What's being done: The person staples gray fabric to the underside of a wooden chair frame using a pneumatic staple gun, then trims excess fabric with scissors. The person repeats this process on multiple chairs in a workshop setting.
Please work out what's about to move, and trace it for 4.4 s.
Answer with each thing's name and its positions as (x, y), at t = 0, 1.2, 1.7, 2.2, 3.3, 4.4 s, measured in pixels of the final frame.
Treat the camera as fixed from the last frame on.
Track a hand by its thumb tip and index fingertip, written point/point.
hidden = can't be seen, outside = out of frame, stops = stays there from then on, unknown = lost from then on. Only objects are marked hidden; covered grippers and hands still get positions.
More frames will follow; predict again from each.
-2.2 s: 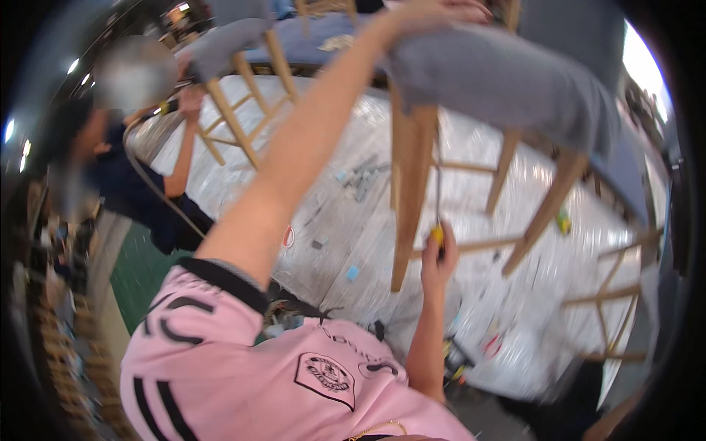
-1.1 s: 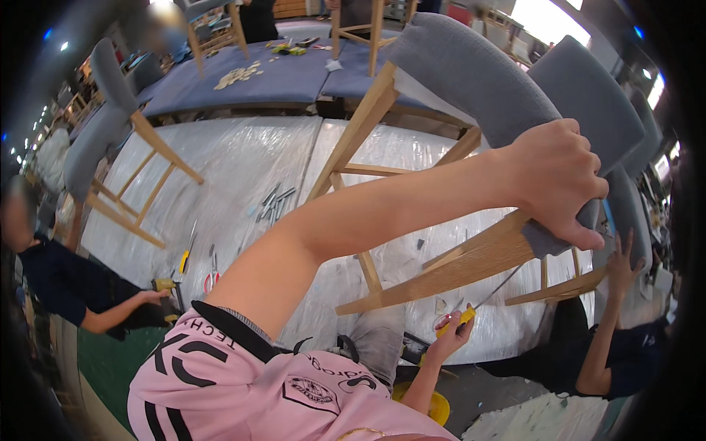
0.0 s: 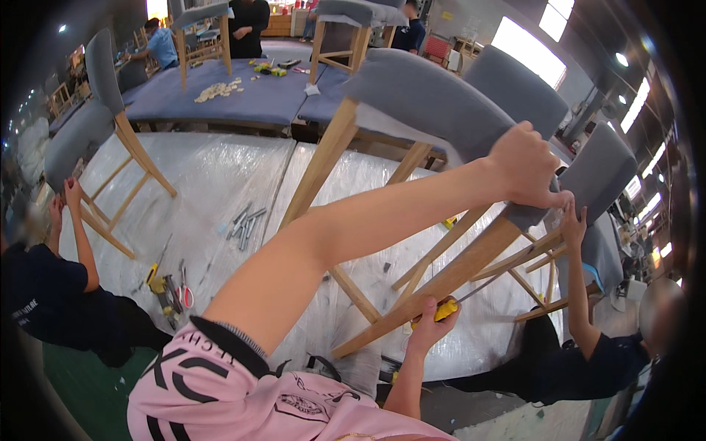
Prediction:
wooden chair with gray upholstery: (436, 149) (448, 167) (479, 185) (480, 189) (469, 186) (469, 195)
yellow-handled screwdriver: (453, 304) (490, 320) (503, 346) (504, 334) (497, 340) (474, 336)
left hand: (563, 205)/(533, 169) (552, 163)/(523, 138) (552, 223)/(556, 171) (548, 221)/(562, 171) (575, 181)/(553, 165) (581, 207)/(562, 174)
right hand: (432, 295)/(443, 301) (482, 311)/(480, 317) (489, 354)/(512, 345) (492, 345)/(505, 336) (485, 351)/(496, 345) (467, 344)/(474, 336)

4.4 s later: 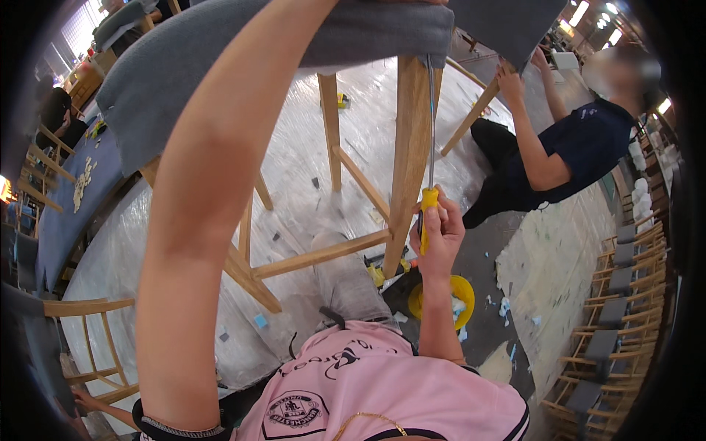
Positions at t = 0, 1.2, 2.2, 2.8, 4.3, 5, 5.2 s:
wooden chair with gray upholstery: (309, 72) hidden (319, 68) (322, 62) (316, 53) (320, 60) (315, 62)
yellow-handled screwdriver: (430, 196) (448, 187) (461, 199) (433, 179) (430, 178) (472, 56) (461, 51)
right hand: (428, 209)/(431, 195) (442, 201)/(452, 186) (458, 214)/(465, 194) (424, 190)/(431, 183) (426, 189)/(430, 172) (433, 54)/(438, 66) (426, 57)/(437, 63)

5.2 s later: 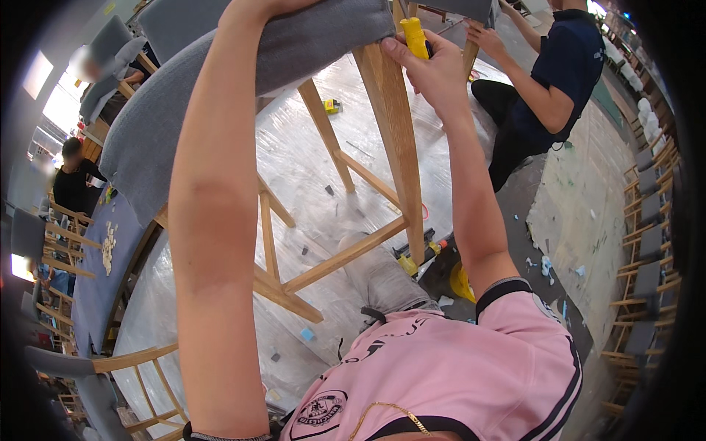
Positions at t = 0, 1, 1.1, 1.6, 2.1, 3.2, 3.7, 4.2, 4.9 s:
yellow-handled screwdriver: (411, 28) (418, 25) (421, 25) (424, 30) (419, 38) (466, 155) (471, 154) (435, 155) (457, 163)
left hand: outside outside outside outside outside (369, 40)/outside (368, 43)/outside (365, 44)/outside (370, 29)/outside
right hand: (380, 45)/(395, 47) (391, 48)/(405, 53) (400, 45)/(409, 52) (396, 44)/(406, 54) (394, 54)/(400, 64) (464, 173)/(470, 145) (475, 169)/(472, 146) (437, 170)/(439, 147) (458, 176)/(459, 153)

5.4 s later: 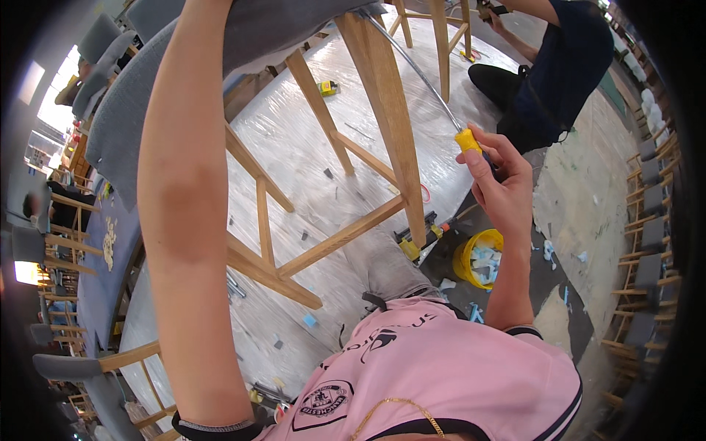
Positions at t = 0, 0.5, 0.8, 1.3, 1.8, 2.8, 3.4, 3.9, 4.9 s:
wooden chair with gray upholstery: (267, 61) (262, 62) (264, 59) (267, 59) (265, 54) (267, 54) (269, 51) (276, 51) (97, 212)
yellow-handled screwdriver: (466, 139) (412, 127) (452, 140) (459, 139) (420, 125) (416, 113) (406, 134) (408, 123) (300, 177)
left hand: outside outside outside outside outside outside outside outside (72, 137)/(76, 125)
right hand: (466, 153)/(466, 132) (409, 140)/(414, 120) (448, 153)/(452, 129) (459, 152)/(461, 129) (417, 137)/(420, 121) (414, 124)/(416, 107) (406, 143)/(406, 126) (405, 132)/(406, 116) (308, 202)/(302, 163)

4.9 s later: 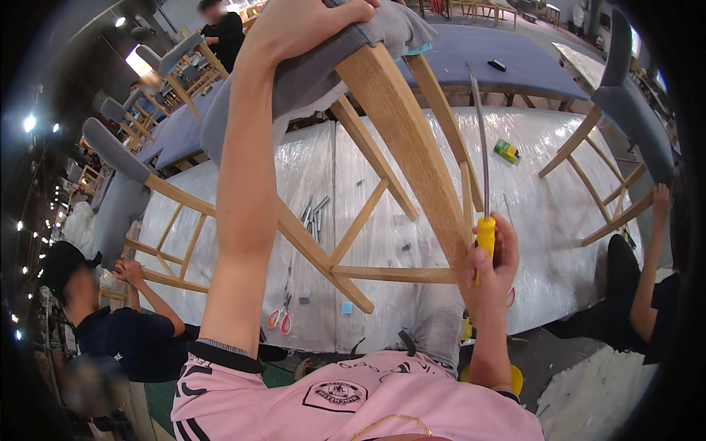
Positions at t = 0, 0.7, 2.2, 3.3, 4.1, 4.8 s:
wooden chair with gray upholstery: (320, 88) (333, 96) (365, 102) (357, 106) (379, 102) (390, 102)
yellow-handled screwdriver: (487, 226) (468, 230) (450, 225) (474, 231) (510, 232) (513, 227)
left hand: (363, 11)/(363, 6) (344, 24)/(363, 10) (389, 27)/(403, 16) (434, 15)/(427, 9) (482, 16)/(462, 12) (496, 24)/(477, 21)
right hand: (479, 249)/(493, 217) (466, 258)/(470, 220) (439, 243)/(455, 212) (468, 243)/(477, 219) (499, 251)/(516, 226) (504, 250)/(520, 221)

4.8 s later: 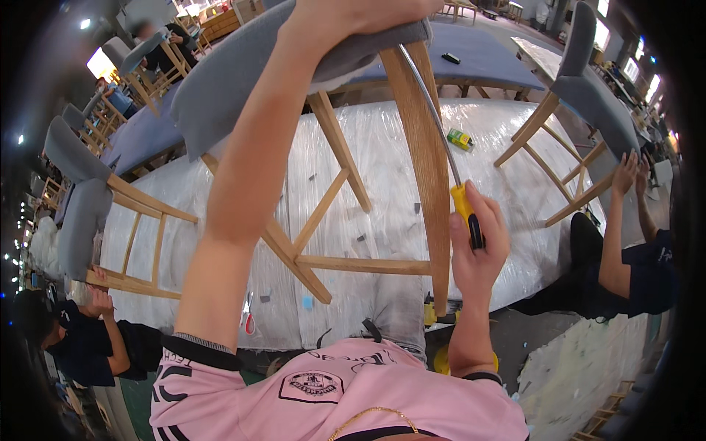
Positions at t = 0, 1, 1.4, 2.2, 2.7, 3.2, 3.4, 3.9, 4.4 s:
wooden chair with gray upholstery: (325, 79) (324, 79) (339, 77) (332, 59) (333, 79) (336, 75) (352, 71) (361, 109) (335, 143)
yellow-handled screwdriver: (460, 195) (455, 201) (455, 208) (483, 212) (542, 55) (584, 125) (509, 145) (519, 108) (519, 171)
left hand: outside outside outside outside outside outside (267, 11)/(272, 17) (226, 113)/(227, 85) (225, 189)/(263, 183)
right hand: (454, 218)/(467, 188) (445, 220)/(462, 194) (444, 226)/(463, 200) (483, 228)/(485, 199) (549, 53)/(535, 44) (590, 129)/(571, 114) (520, 130)/(496, 123) (521, 96)/(510, 100) (524, 145)/(506, 163)

